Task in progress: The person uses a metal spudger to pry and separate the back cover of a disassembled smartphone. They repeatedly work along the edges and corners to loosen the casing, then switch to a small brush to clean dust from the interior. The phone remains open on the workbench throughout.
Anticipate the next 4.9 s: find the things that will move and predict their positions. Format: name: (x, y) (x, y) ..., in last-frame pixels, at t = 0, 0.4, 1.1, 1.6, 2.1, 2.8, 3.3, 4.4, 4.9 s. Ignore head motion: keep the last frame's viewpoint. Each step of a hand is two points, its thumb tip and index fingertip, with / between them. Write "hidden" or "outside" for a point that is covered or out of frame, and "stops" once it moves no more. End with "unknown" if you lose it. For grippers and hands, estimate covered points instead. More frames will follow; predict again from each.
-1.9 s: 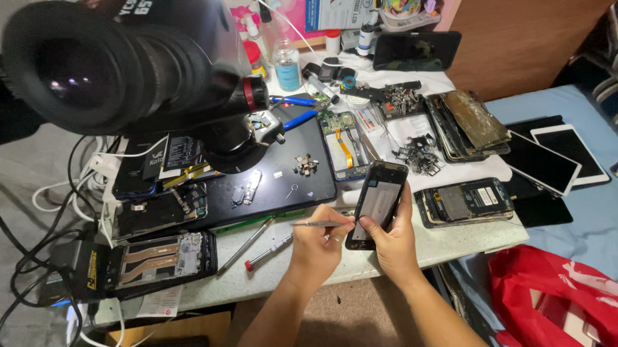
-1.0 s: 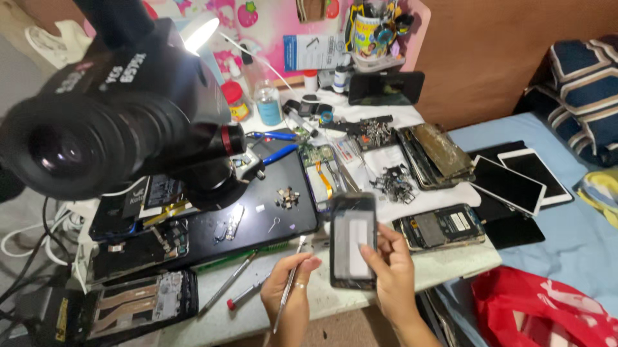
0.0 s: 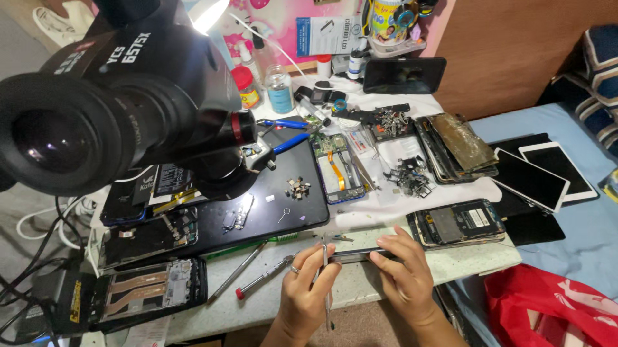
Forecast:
thin metal spudger: (326, 280) (320, 280) (300, 303) (304, 302) (307, 288) (330, 268) (344, 254) (318, 278) (318, 275)
left hand: (333, 268)/(335, 260) (327, 269)/(329, 259) (327, 284)/(325, 280) (326, 282)/(323, 281) (329, 274)/(327, 274) (327, 271)/(339, 269) (338, 260)/(344, 253) (337, 279)/(333, 275) (340, 275)/(338, 267)
right hand: (376, 261)/(373, 254) (372, 262)/(370, 253) (369, 265)/(363, 253) (371, 263)/(365, 253) (361, 260)/(363, 244) (360, 257)/(363, 246) stops

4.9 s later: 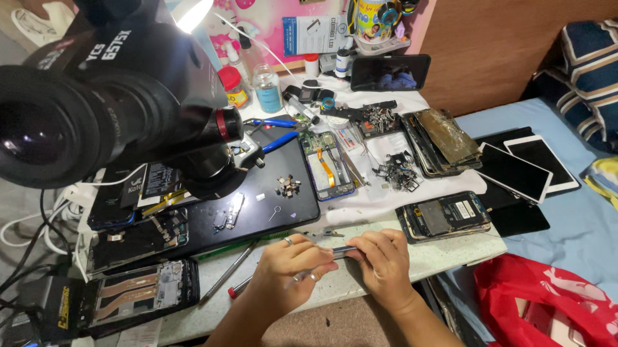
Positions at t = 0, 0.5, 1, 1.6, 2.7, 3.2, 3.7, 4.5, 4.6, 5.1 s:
black Samsung phone without screen: (341, 252) (342, 253) (342, 253) (348, 249) (351, 248) (354, 250) (355, 248) (363, 231) (363, 230) (367, 226)
thin metal spudger: (309, 272) (303, 263) (306, 273) (274, 291) (297, 255) (296, 252) (295, 254) (301, 252) stops
left hand: (331, 271)/(329, 263) (334, 262)/(326, 259) (335, 266)/(329, 262) (306, 260)/(300, 248) (328, 240)/(330, 234) (331, 240)/(335, 236) (327, 242)/(334, 234) (321, 240)/(326, 235) (321, 242)/(325, 237) (324, 247)/(326, 238)
right hand: (349, 252)/(352, 241) (347, 251)/(351, 241) (347, 252)/(350, 241) (362, 238)/(362, 227) (375, 235)/(363, 241) (377, 234)/(362, 236) (379, 231)/(362, 233) (388, 227)/(377, 222) (389, 226)/(377, 222) (392, 222)/(382, 222)

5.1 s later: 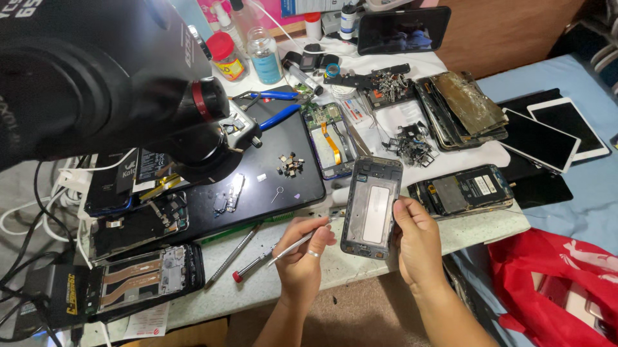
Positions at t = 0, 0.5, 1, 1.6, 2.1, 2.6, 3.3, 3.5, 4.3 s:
black Samsung phone without screen: (372, 207) (374, 202) (373, 204) (369, 205) (367, 215) (369, 216) (366, 222) (367, 219) (378, 218)
thin metal spudger: (300, 242) (306, 278) (325, 278) (332, 277) (323, 233) (323, 234) (319, 239) (319, 236) (334, 246)
left hand: (326, 231)/(327, 222) (336, 261)/(329, 254) (346, 270)/(342, 264) (352, 260)/(352, 249) (349, 233)/(341, 210) (350, 239)/(342, 212) (346, 241)/(340, 217) (348, 244)/(340, 217) (358, 261)/(358, 233)
right hand: (399, 203)/(388, 203) (402, 200)/(392, 198) (398, 201)/(388, 202) (395, 202)/(385, 199) (381, 210)/(376, 204) (373, 216)/(382, 207) (370, 220)/(381, 209) (372, 218)/(381, 203) (357, 244)/(389, 192)

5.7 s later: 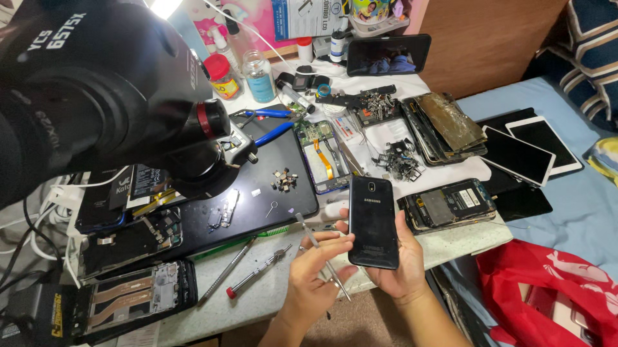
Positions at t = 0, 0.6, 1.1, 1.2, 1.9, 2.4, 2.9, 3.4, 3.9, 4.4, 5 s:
black Samsung phone without screen: (373, 222) (366, 225) (365, 224) (366, 223) (366, 221) (376, 215) (377, 216) (374, 217) (372, 217) (374, 217) (358, 223)
thin metal spudger: (323, 255) (316, 259) (291, 300) (292, 296) (298, 289) (321, 299) (325, 301) (321, 305) (308, 295) (310, 291) (304, 269)
left hand: (357, 270)/(349, 245) (349, 265)/(342, 248) (309, 295)/(317, 257) (307, 298)/(317, 260) (324, 277)/(323, 268) (346, 285)/(347, 281) (349, 288)/(348, 283) (342, 284)/(343, 280) (333, 277)/(332, 273) (333, 272)/(332, 267) (326, 256)/(327, 248)
right hand: (405, 210)/(358, 201) (404, 211)/(349, 209) (401, 209)/(350, 203) (401, 210)/(350, 203) (381, 221)/(360, 208) (387, 217)/(374, 218) (386, 216)/(373, 215) (378, 219)/(378, 206) (374, 220)/(384, 200) (371, 224)/(387, 201) (386, 229)/(352, 211)

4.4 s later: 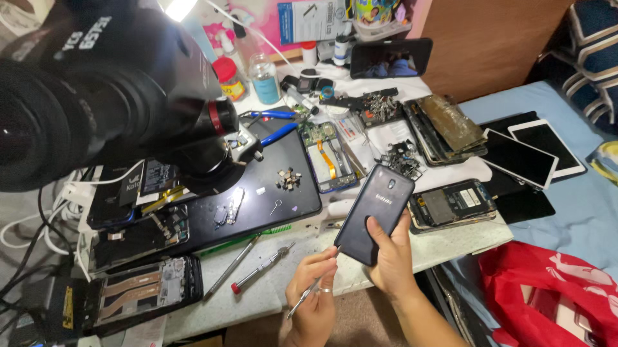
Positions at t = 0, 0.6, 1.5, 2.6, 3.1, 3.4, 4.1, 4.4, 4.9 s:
black Samsung phone without screen: (375, 214) (359, 219) (370, 217) (368, 219) (366, 226) (369, 224) (357, 219) stops
thin metal spudger: (312, 284) (306, 264) (346, 282) (345, 278) (327, 269) (313, 267) (306, 267) (330, 275) (299, 260)
left hand: (334, 266)/(334, 261) (328, 251)/(329, 243) (371, 262)/(365, 257) (369, 256)/(367, 250) (353, 253)/(345, 248) (341, 248)/(330, 245) (327, 246)/(320, 244) (327, 256)/(329, 243) (324, 235)/(314, 239)
right hand: (372, 221)/(387, 198) (386, 224)/(353, 207) (393, 223)/(375, 193) (393, 219)/(372, 195) (368, 233)/(377, 197) (351, 234)/(365, 209) (336, 222)/(364, 209) (334, 222)/(364, 213) (343, 220)/(363, 211)

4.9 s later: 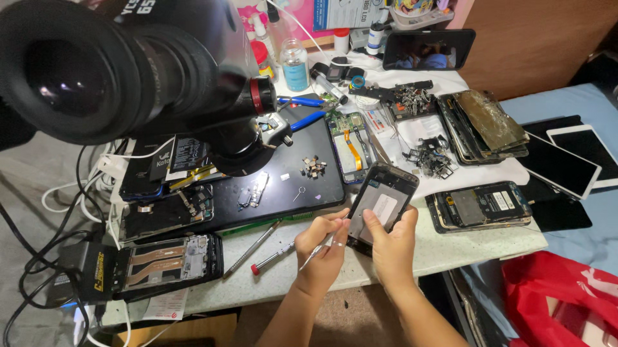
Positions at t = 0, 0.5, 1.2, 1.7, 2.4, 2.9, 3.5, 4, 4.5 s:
thin metal spudger: (322, 245) (324, 245) (331, 248) (343, 260) (344, 254) (355, 276) (377, 290) (384, 294) (384, 289)
left hand: (348, 222)/(338, 225) (352, 225)/(342, 227) (356, 230)/(346, 232) (356, 234)/(352, 232) (359, 239)/(353, 234) (372, 253)/(363, 254) (376, 251)/(372, 249) (376, 242)/(374, 243) (377, 243)/(376, 248)
right hand: (367, 209)/(388, 202) (377, 213)/(396, 200) (375, 217)/(400, 196) (374, 217)/(399, 197) (379, 219)/(398, 196) (381, 220)/(398, 196) (381, 221)/(397, 200) (381, 222)/(401, 208) (379, 222)/(400, 208)

